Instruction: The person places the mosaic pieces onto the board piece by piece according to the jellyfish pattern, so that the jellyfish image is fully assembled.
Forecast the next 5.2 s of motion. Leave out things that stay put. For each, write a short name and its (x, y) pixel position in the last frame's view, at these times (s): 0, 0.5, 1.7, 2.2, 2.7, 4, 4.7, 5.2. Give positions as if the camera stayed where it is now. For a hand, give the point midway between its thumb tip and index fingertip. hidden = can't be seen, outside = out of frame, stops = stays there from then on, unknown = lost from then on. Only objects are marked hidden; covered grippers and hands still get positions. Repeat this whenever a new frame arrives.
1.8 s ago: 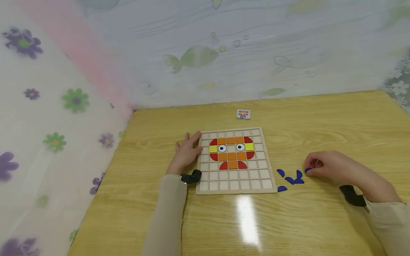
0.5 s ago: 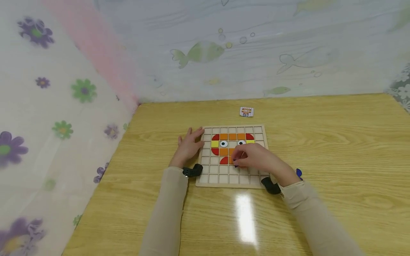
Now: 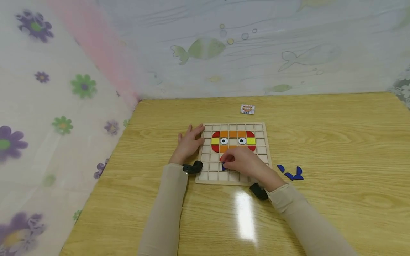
blue semicircle mosaic piece: (299, 171) (299, 171) (299, 171) (299, 171) hidden (298, 172) (294, 163) (289, 164)
right hand: (221, 164) (220, 164) (219, 168) (221, 164) (244, 160) (291, 166) (291, 165) (284, 166)

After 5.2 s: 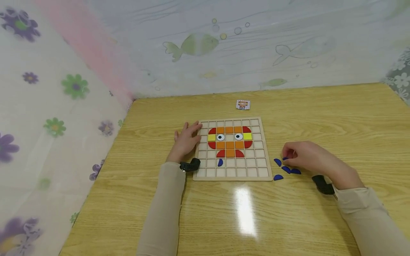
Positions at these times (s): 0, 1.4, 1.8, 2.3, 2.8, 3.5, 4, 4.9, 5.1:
blue semicircle mosaic piece: (285, 159) (238, 164) (229, 167) (221, 175) stops
right hand: (281, 160) (233, 161) (223, 165) (217, 170) (217, 170) (218, 173) (217, 174) (236, 159) (247, 157)

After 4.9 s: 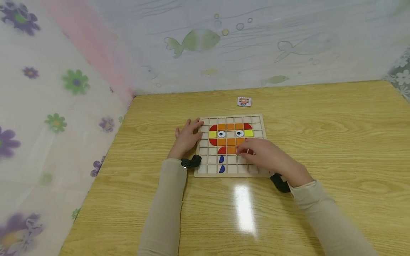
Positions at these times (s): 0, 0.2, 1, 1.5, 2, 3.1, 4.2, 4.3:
blue semicircle mosaic piece: (279, 159) (279, 159) (279, 159) (278, 158) (280, 156) (267, 152) (235, 158) (232, 159)
right hand: (237, 156) (249, 154) (277, 154) (274, 158) (276, 158) (263, 155) (230, 156) (229, 156)

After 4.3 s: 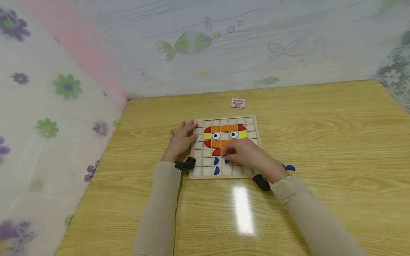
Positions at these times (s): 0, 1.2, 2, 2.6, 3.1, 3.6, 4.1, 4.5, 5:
blue semicircle mosaic piece: (283, 166) (283, 166) (283, 166) (283, 166) (280, 161) (270, 149) (262, 143) (244, 153) (232, 167)
right hand: (223, 158) (221, 162) (250, 154) (276, 165) (276, 162) (267, 152) (258, 146) (242, 153) (229, 164)

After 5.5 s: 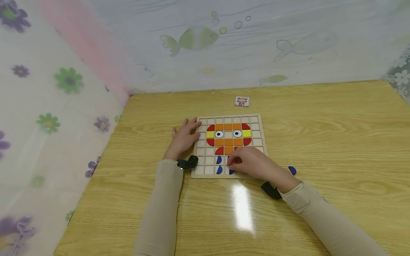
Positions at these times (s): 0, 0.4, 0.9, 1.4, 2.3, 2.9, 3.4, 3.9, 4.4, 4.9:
blue semicircle mosaic piece: (293, 171) (293, 171) hidden hidden (294, 171) (287, 163) (286, 158) (278, 161) (257, 158) (242, 158)
right hand: (227, 166) (227, 167) (232, 159) (256, 155) (287, 166) (284, 164) (282, 160) (273, 160) (252, 156) (238, 157)

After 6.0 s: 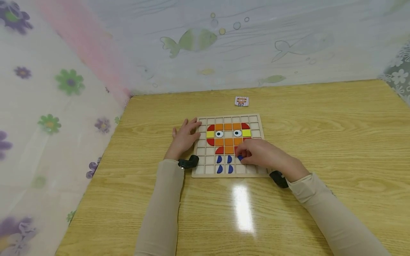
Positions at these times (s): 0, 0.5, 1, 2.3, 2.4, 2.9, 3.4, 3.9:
blue semicircle mosaic piece: hidden hidden hidden (276, 172) (277, 172) (277, 166) (278, 162) (266, 156)
right hand: (236, 160) (236, 160) (239, 158) (274, 173) (274, 173) (273, 167) (272, 165) (261, 158)

